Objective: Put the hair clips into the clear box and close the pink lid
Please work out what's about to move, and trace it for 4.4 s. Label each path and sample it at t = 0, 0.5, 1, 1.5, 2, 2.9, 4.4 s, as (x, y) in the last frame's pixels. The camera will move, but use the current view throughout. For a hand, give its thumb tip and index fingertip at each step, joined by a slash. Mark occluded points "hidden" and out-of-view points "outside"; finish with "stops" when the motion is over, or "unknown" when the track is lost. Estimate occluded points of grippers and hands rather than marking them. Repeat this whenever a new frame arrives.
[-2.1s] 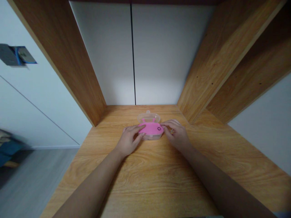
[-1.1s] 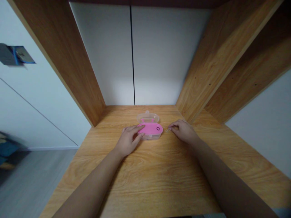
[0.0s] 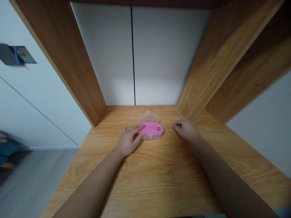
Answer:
small pink hair ring: (170, 130) (170, 130) (170, 131) (163, 125) (157, 128) (154, 129) hidden
right hand: (173, 126)/(173, 127) (172, 128)/(172, 129) (172, 128)/(173, 131) (165, 125)/(164, 125) (159, 129)/(158, 130) (180, 130)/(182, 134) (158, 127)/(156, 127)

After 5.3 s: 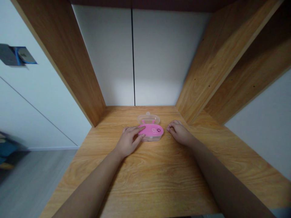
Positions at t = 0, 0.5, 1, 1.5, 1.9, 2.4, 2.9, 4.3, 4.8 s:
small pale green hair ring: (169, 134) (169, 135) (164, 126) (150, 133) stops
right hand: (169, 128)/(168, 130) (170, 135)/(169, 135) (166, 125)/(165, 126) (151, 133)/(150, 132) (160, 132)/(155, 131) (157, 138)/(151, 135) (161, 133)/(155, 130) (160, 130)/(158, 130) (161, 130)/(160, 132)

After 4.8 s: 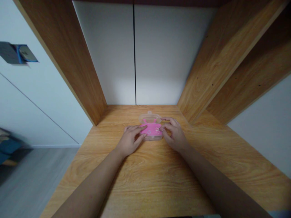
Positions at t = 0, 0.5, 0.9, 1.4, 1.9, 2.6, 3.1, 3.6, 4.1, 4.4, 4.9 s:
left hand: (145, 135)/(148, 127) (145, 135)/(148, 127) (145, 135)/(148, 127) (145, 135)/(140, 117) (145, 135)/(138, 116) (147, 139)/(141, 120) (147, 139)/(146, 123) (148, 139)/(146, 124) (147, 139)/(146, 125) (147, 138)/(146, 125) (149, 140)/(146, 125)
right hand: (162, 129)/(161, 131) (164, 128)/(161, 130) (166, 128)/(161, 127) (165, 122)/(165, 115) (168, 121)/(167, 114) (161, 128)/(158, 125) (156, 136)/(152, 125) (154, 140)/(153, 127) (155, 138)/(152, 127) (154, 138)/(152, 126) (153, 140)/(152, 127)

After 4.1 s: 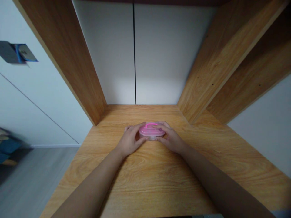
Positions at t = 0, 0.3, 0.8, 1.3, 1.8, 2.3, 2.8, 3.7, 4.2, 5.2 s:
clear plastic box with hinged lid: (152, 131) (152, 131) (152, 131) (152, 131) (151, 132) (151, 131) (151, 131) (150, 130) (150, 130) (155, 125)
pink oval inner tray: (152, 130) (152, 130) (152, 130) (152, 130) (151, 130) (151, 130) (151, 129) (151, 128) (150, 128) (155, 123)
right hand: (155, 138)/(152, 126) (154, 137)/(152, 126) (153, 140)/(152, 127) (153, 140)/(152, 127) (152, 139)/(151, 127) (151, 138)/(151, 126) (151, 140)/(153, 122) (157, 138)/(158, 122) (158, 138)/(158, 121) (161, 132)/(159, 121)

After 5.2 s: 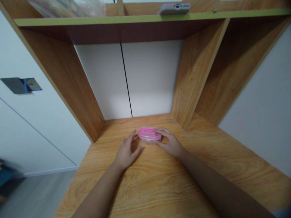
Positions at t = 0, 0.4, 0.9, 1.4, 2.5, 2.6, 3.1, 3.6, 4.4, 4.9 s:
clear plastic box with hinged lid: (150, 136) (174, 121) (179, 124) (180, 126) (180, 126) (180, 126) (180, 126) (180, 126) (178, 123) (177, 124)
pink oval inner tray: (150, 134) (174, 120) (179, 123) (180, 123) (180, 123) (180, 123) (180, 123) (180, 123) (179, 122) (176, 122)
left hand: (141, 147)/(136, 131) (140, 147)/(136, 132) (139, 147)/(141, 137) (140, 150)/(143, 145) (141, 150)/(142, 145) (141, 150)/(142, 145) (140, 150)/(142, 145) (140, 150)/(142, 145) outside/(188, 206) unknown
right hand: (156, 141)/(153, 131) (172, 125)/(178, 120) (176, 126)/(180, 121) (156, 149)/(151, 142) stops

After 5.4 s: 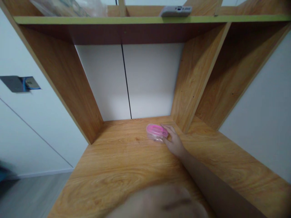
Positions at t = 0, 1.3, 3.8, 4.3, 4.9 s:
clear plastic box with hinged lid: (157, 133) (142, 142) (146, 144) (146, 142) (149, 145)
pink oval inner tray: (157, 130) (142, 141) (143, 135) (143, 140) (148, 143)
right hand: (162, 135)/(161, 125) (149, 144)/(148, 146) (157, 139)/(155, 128) (153, 146)/(149, 133) (153, 144)/(154, 129)

